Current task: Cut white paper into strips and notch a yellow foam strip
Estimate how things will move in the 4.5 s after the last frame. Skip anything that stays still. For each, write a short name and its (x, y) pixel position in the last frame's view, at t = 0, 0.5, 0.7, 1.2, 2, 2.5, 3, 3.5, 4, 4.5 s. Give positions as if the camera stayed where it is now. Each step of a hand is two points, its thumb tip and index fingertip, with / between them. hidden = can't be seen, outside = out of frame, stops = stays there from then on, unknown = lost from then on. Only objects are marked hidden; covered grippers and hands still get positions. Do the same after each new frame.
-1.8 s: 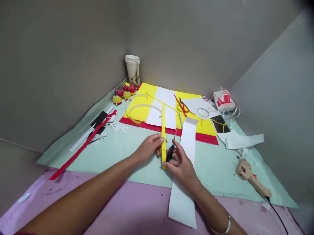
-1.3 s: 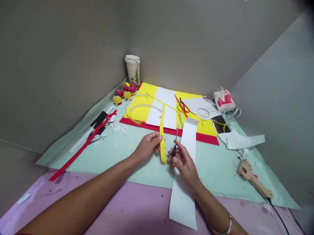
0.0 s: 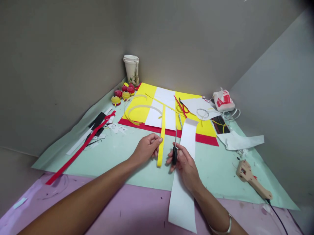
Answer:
yellow foam strip: (162, 137) (163, 136) (164, 136) (166, 137) (170, 141) stops
black-handled scissors: (175, 148) (172, 147) (172, 147) (173, 146) (181, 142) (180, 142) (180, 142) stops
left hand: (164, 139)/(161, 144) (166, 141)/(162, 143) (166, 142)/(163, 143) (168, 146)/(165, 146) (171, 154)/(167, 156) (171, 155)/(168, 158) (170, 156)/(167, 159) (171, 156)/(167, 159) (171, 156)/(167, 159) (171, 153)/(167, 157)
right hand: (179, 150)/(173, 144) (164, 165)/(173, 141) (165, 163)/(173, 141) (167, 162)/(174, 141) (175, 153)/(182, 139) (174, 153)/(180, 139) (173, 152)/(178, 140) (173, 152)/(177, 141) stops

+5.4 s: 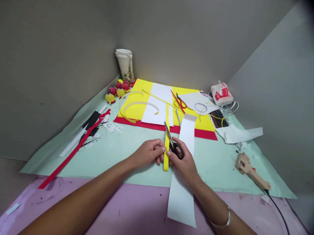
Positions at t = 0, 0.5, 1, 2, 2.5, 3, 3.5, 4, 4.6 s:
yellow foam strip: (167, 139) (164, 136) (161, 137) (163, 146) (164, 150) (164, 148) (162, 148) (163, 147) (162, 144)
black-handled scissors: (172, 143) (170, 145) (169, 148) (175, 140) stops
left hand: (168, 149)/(164, 153) (167, 145)/(163, 149) (162, 139)/(162, 142) (168, 151)/(166, 133) (169, 158)/(170, 142) (165, 146)/(167, 142) (167, 150)/(166, 139) (167, 150)/(165, 140) (166, 147)/(165, 140)

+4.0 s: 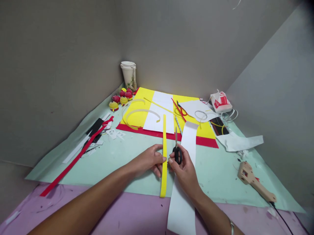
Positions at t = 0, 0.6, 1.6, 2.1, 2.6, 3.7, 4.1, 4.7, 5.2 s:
yellow foam strip: (165, 155) (164, 151) (164, 147) (163, 146) (164, 145) (165, 145) (166, 146) (167, 145) (166, 141)
left hand: (169, 157)/(167, 147) (168, 155)/(167, 147) (166, 153)/(164, 148) (165, 152)/(164, 147) (168, 152)/(164, 153) (168, 156)/(165, 155) (168, 155)/(166, 155) (169, 158)/(167, 157) (168, 151)/(165, 153)

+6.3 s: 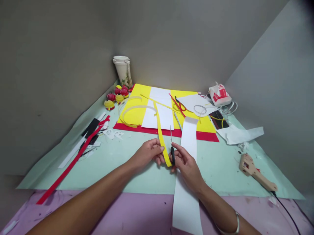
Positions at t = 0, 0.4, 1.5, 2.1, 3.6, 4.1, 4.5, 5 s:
black-handled scissors: (172, 148) (175, 155) (172, 164) (171, 164) (172, 165) (172, 164) stops
left hand: (166, 148)/(165, 150) (166, 149)/(165, 148) (163, 143)/(160, 139) (163, 143)/(161, 140) (164, 144)/(162, 142) stops
right hand: (172, 155)/(171, 144) (177, 160)/(173, 151) (175, 175)/(169, 163) stops

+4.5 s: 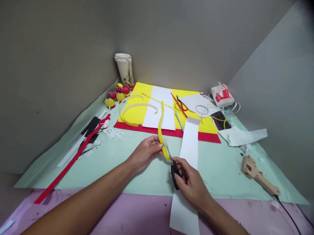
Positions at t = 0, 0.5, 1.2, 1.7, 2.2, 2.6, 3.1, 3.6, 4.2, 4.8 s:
yellow foam strip: (159, 131) (159, 132) (159, 132) (159, 133) (159, 132) (160, 133) (163, 133) (163, 134) (165, 136) (171, 138)
black-handled scissors: (173, 164) (173, 164) (171, 164) (172, 163) (175, 162) (178, 160) (173, 164) (172, 163) (175, 161) (177, 154)
left hand: (166, 144)/(164, 142) (166, 145)/(165, 144) (167, 147)/(166, 145) (167, 148)/(166, 146) (167, 148)/(166, 145) (165, 146)/(166, 145) (167, 147)/(167, 149) (167, 147)/(166, 148) (168, 149)/(167, 149) (173, 158)/(170, 156)
right hand: (175, 175)/(171, 161) (175, 175)/(171, 162) (174, 176)/(170, 161) (175, 175)/(170, 161) (175, 170)/(172, 159) (177, 167)/(175, 157) (174, 174)/(170, 161) (174, 173)/(170, 160) (176, 170)/(173, 156) (170, 173)/(180, 148)

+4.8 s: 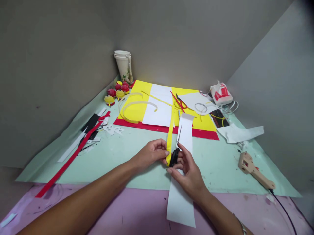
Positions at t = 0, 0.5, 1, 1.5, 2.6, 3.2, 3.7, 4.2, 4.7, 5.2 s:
yellow foam strip: (170, 134) (168, 134) (168, 138) (165, 138) (165, 135) (166, 141) (167, 141) (160, 137) (158, 138) (156, 138)
black-handled scissors: (176, 150) (177, 151) (172, 154) (174, 153) (176, 151) (176, 159) (174, 160) (179, 155) (182, 160) (182, 160)
left hand: (172, 154)/(169, 152) (172, 153)/(168, 152) (170, 150)/(168, 149) (167, 148)/(167, 145) (166, 150)/(167, 144) (161, 150)/(166, 138) (162, 145)/(165, 137) (160, 140)/(161, 137) (160, 143)/(159, 136) (158, 143)/(158, 135)
right hand: (169, 168)/(179, 144) (171, 168)/(178, 144) (168, 176)/(173, 148) (169, 174)/(174, 147) (170, 171)/(176, 146) (182, 168)/(175, 151) (171, 171)/(171, 156) (178, 164)/(178, 153) (181, 162)/(180, 159) (181, 162)/(180, 160)

